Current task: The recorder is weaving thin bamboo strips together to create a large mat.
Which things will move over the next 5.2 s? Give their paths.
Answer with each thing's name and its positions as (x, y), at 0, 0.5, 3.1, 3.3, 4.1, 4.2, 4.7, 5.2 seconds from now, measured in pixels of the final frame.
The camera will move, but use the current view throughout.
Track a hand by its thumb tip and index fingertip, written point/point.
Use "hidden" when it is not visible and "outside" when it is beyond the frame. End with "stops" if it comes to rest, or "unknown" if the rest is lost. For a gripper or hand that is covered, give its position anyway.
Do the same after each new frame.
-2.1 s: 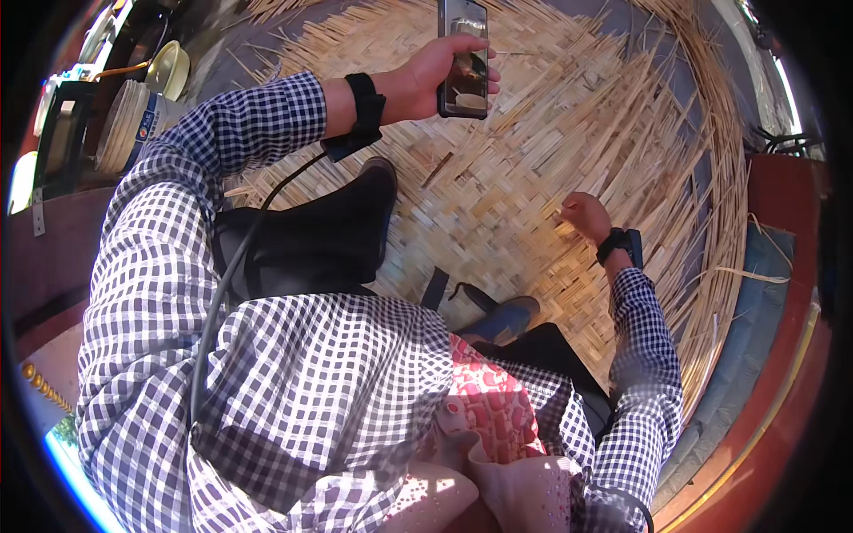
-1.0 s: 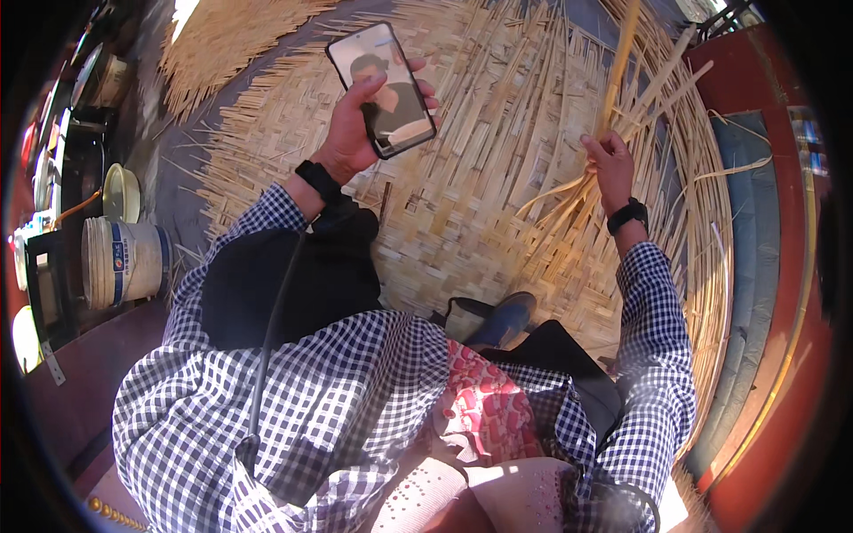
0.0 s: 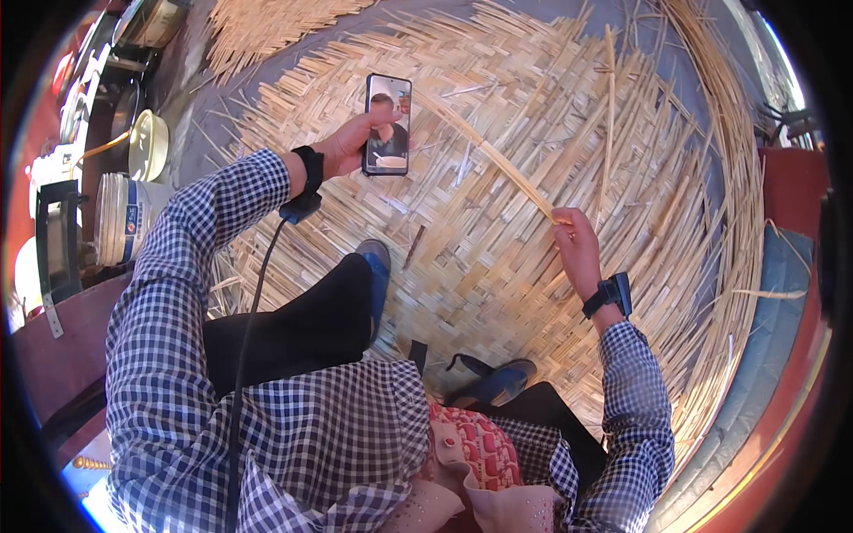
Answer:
long flat bamboo strip: (486, 147) (482, 140) (618, 270) (618, 270) (603, 264) (615, 275) (574, 116) (567, 232)
right hand: (557, 225)/(554, 212) (537, 218)/(536, 207) unknown

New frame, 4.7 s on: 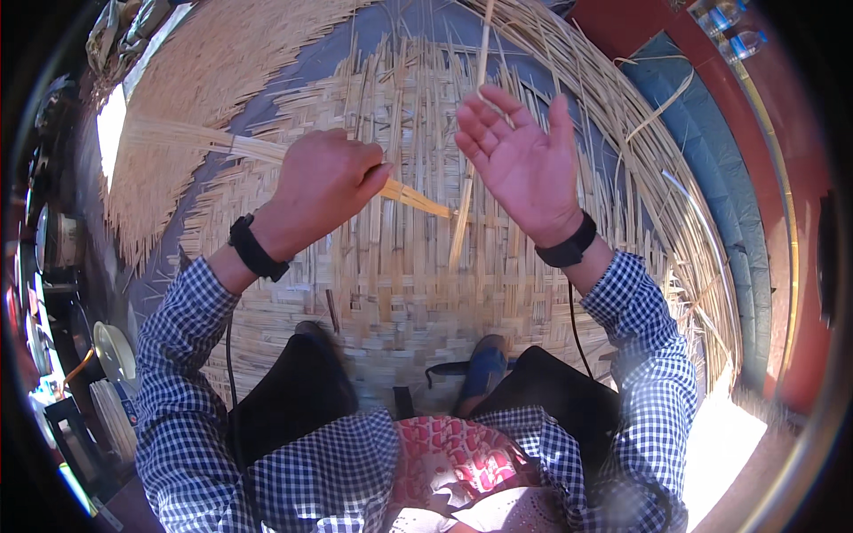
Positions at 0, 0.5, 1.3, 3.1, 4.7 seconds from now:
long flat bamboo strip: (273, 153) (312, 216) hidden (314, 236) (332, 326)
left hand: (382, 159)/(362, 168) (640, 275)/(664, 154) outside (231, 254)/(208, 248) (291, 229)/(297, 219)
right hand: (551, 98)/(482, 94) outside unknown

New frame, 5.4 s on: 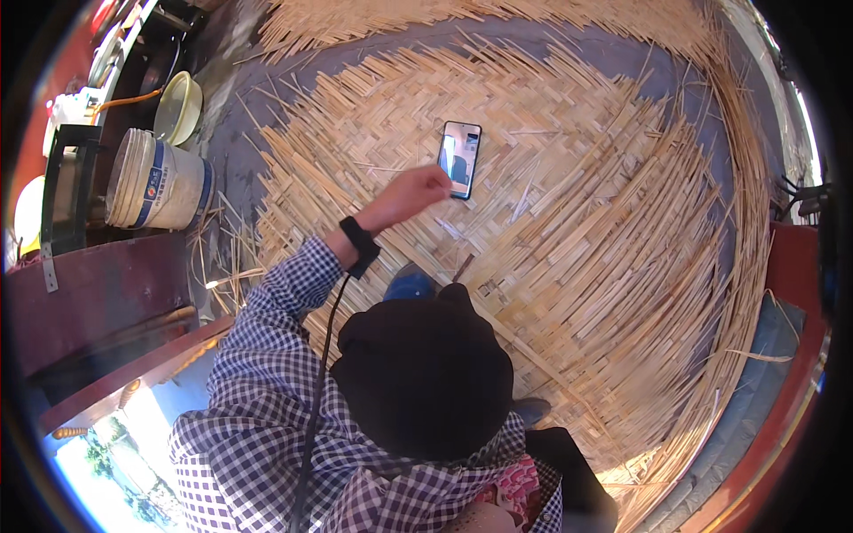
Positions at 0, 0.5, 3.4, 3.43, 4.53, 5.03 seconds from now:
thin bamboo sliver: hidden hidden (581, 499) (579, 507) (540, 306) (536, 443)
left hand: (447, 194)/(447, 191) (467, 223)/(463, 211) (563, 318)/(577, 318) (552, 319)/(566, 318) (466, 366)/(474, 348) (465, 252)/(486, 238)
right hand: (598, 511)/(594, 487) outside (524, 499)/(525, 503) (518, 506)/(518, 509) (579, 312)/(578, 298) (596, 433)/(596, 423)

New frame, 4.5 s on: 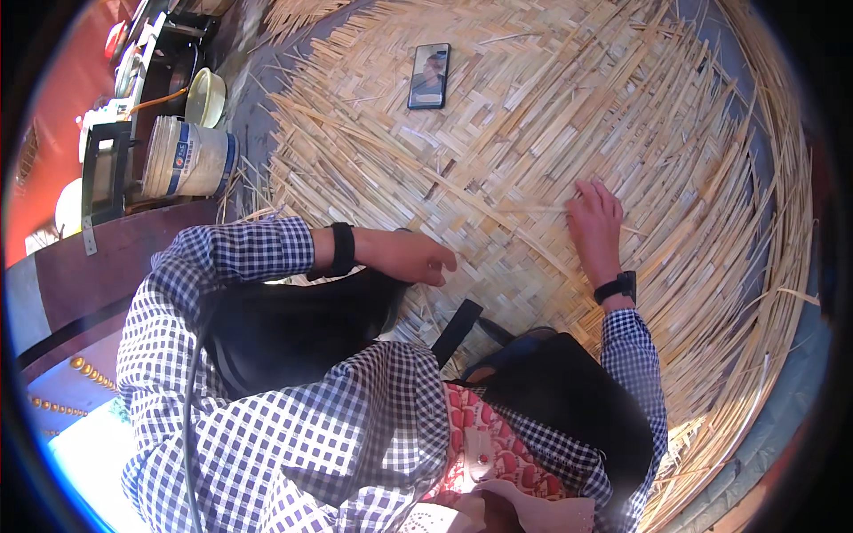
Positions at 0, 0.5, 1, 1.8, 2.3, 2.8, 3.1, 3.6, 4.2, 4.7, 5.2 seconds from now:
thin bamboo sliver: (530, 209) (524, 370) (506, 354) (516, 316) (535, 311) (536, 311) (531, 308) (534, 311) (523, 310) hidden hidden
long flat bamboo strip: hidden hidden hidden (493, 125) (381, 116) (448, 118) (492, 123) (376, 116) (476, 143) (314, 53) (304, 166)
left hand: (442, 274)/(454, 258) (444, 164)/(462, 146) (459, 156)/(462, 151) (445, 154)/(450, 151) (309, 96)/(307, 90) (293, 76)/(314, 54) (445, 153)/(463, 149) (287, 88)/(284, 83) (445, 159)/(460, 148) (214, 67)/(220, 58) (422, 251)/(448, 245)
right hand: (579, 214)/(574, 197) (603, 359)/(598, 342) (571, 361)/(571, 355) (559, 342)/(561, 322) (585, 348)/(587, 329) (586, 353)/(587, 332) (576, 345)/(577, 326) (588, 344)/(590, 323) (576, 337)/(577, 318) (587, 334)/(585, 311) (487, 280)/(504, 181)

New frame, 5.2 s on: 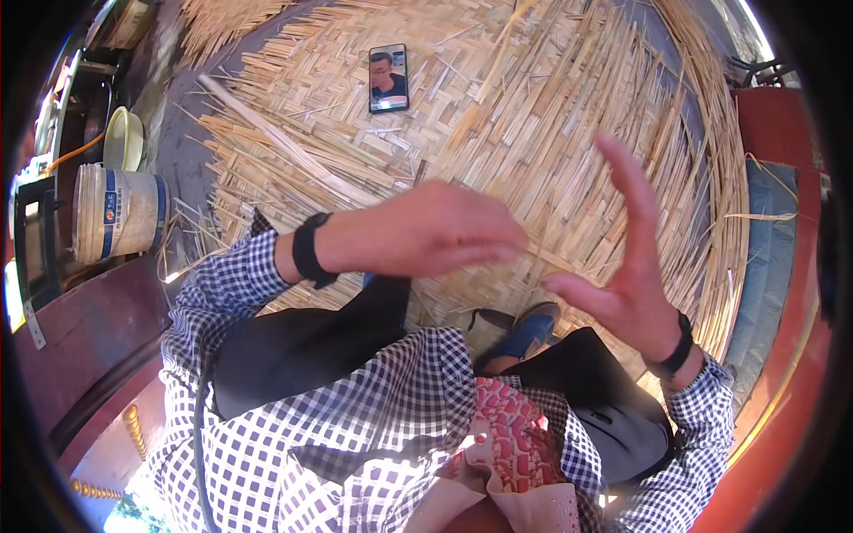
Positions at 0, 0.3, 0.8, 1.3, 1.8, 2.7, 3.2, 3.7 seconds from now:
long flat bamboo strip: (320, 173) (365, 186) (456, 225) hidden hidden hidden hidden hidden
long split bamboo strip: hidden hidden hidden (522, 113) (556, 107) (328, 155) (310, 137) (293, 120)
left hand: (500, 247)/(516, 237) (456, 250)/(462, 239) (429, 177)/(441, 166) (457, 183)/(455, 183) (448, 181)/(456, 178) (228, 122)/(229, 108) (412, 170)/(405, 165) (192, 98)/(187, 83)
right hand: (567, 261)/(591, 173) (603, 321)/(604, 315) (558, 293)/(554, 269) (548, 237)/(543, 234) (553, 248)/(547, 246) (584, 271)/(579, 270) (571, 273)/(567, 272) (576, 296)/(572, 290)

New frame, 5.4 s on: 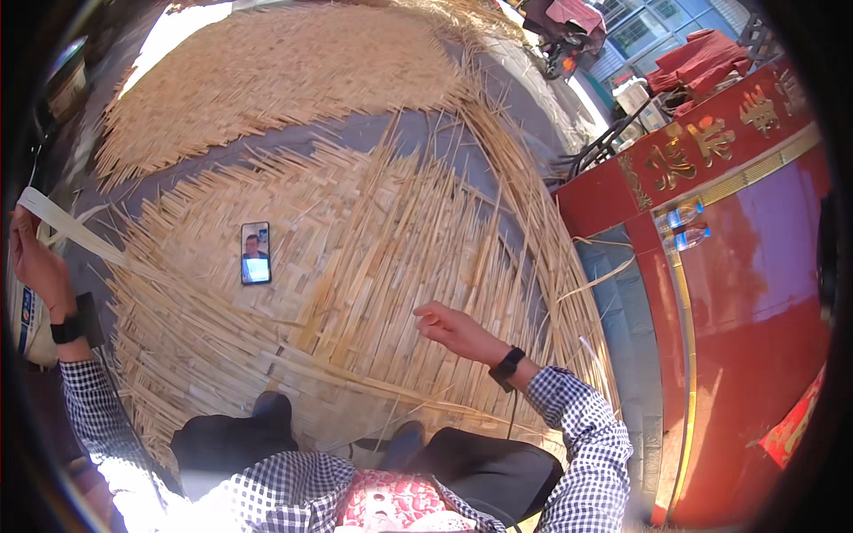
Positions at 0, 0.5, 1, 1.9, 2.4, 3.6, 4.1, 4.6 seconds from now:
long split bamboo strip: (113, 255) (118, 331) (400, 262) (517, 402) (505, 396) (502, 418) stops
right hand: (423, 332)/(416, 315) (298, 348)/(295, 339) (685, 304)/(689, 281) (589, 449)/(588, 440) (526, 425)/(533, 414) (563, 422)/(559, 428) (557, 419)/(556, 420) (561, 422)/(563, 416)

